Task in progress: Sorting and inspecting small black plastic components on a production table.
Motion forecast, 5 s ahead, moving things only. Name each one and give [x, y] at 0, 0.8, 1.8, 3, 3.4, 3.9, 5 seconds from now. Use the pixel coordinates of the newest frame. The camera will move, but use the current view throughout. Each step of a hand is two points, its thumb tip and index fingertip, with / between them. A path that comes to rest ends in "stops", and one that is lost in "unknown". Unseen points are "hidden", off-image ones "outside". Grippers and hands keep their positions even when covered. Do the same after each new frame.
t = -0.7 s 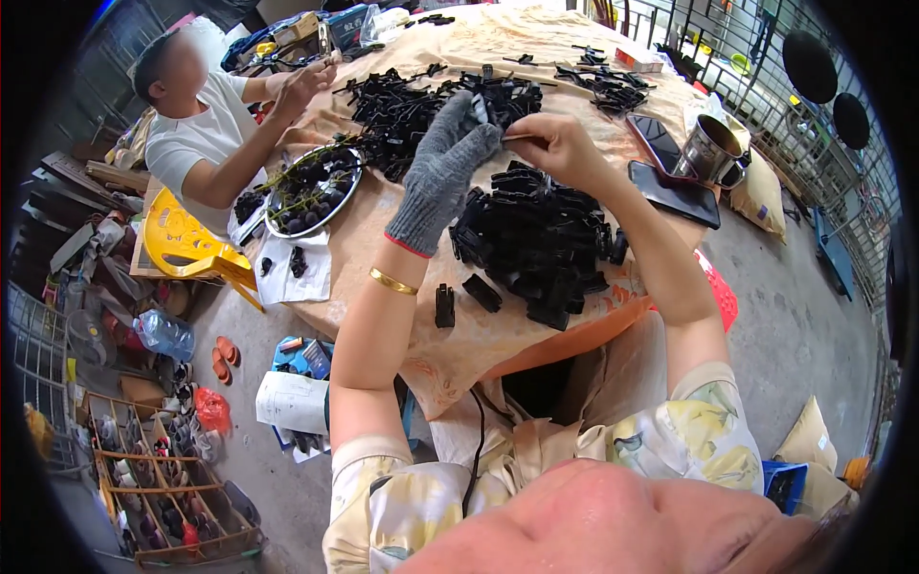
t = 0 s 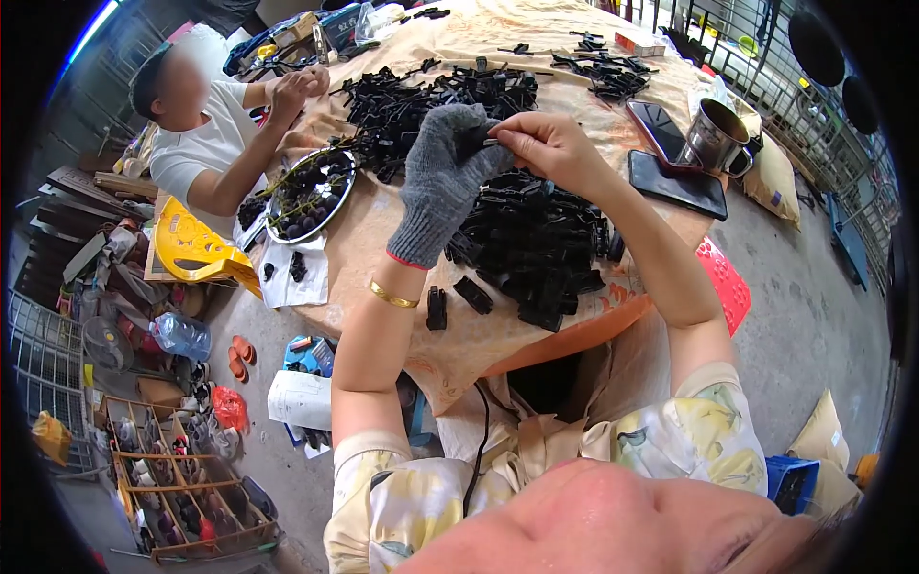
black plastic clip: [481, 135] [499, 143] [494, 129] hidden [492, 135] [486, 130] [490, 140]
thin metal pin: [492, 141] [508, 139] [501, 136] [542, 110] [515, 137] [508, 137] [513, 125]
left hand: [503, 153]/[481, 118] [512, 165]/[492, 99] [507, 150]/[496, 123] [506, 157]/[487, 101] [520, 169]/[495, 107] [499, 148]/[481, 117] [512, 152]/[486, 105]
right hand: [501, 135]/[490, 138] [496, 156]/[501, 139] [510, 130]/[509, 137] [547, 118]/[545, 110] [506, 152]/[509, 140] [508, 125]/[499, 136] [500, 141]/[500, 132]

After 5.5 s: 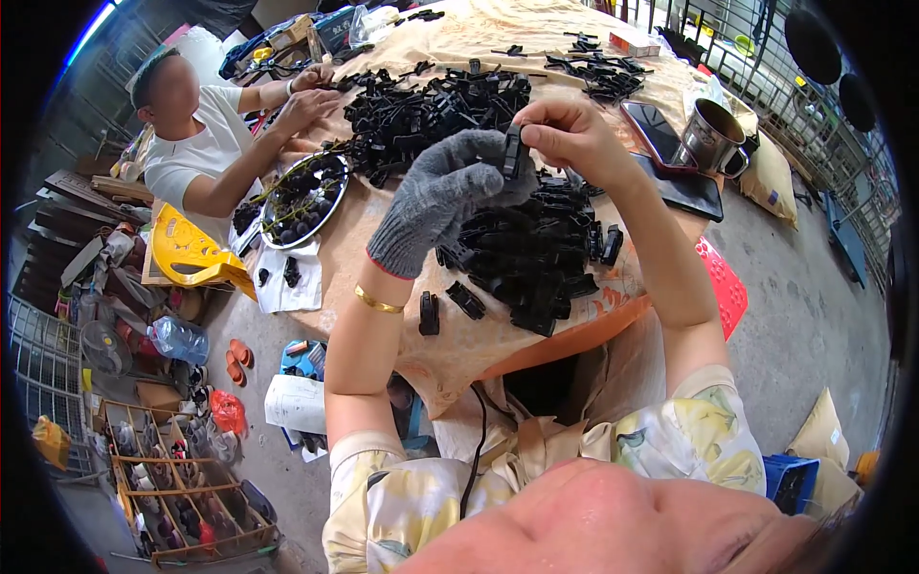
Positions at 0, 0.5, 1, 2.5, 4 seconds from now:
black plastic clip: [513, 151] [481, 134] hidden hidden hidden
heap of black plastic clips: [527, 251] [527, 251] [527, 251] [555, 314] [510, 239]
left hand: [494, 167]/[507, 144] [494, 153]/[486, 135] [501, 153]/[496, 134] [531, 265]/[515, 237] [480, 190]/[460, 159]
right hand: [523, 131]/[516, 126] [504, 136]/[502, 139] [505, 143]/[509, 152] [559, 283]/[571, 246] [509, 218]/[510, 185]

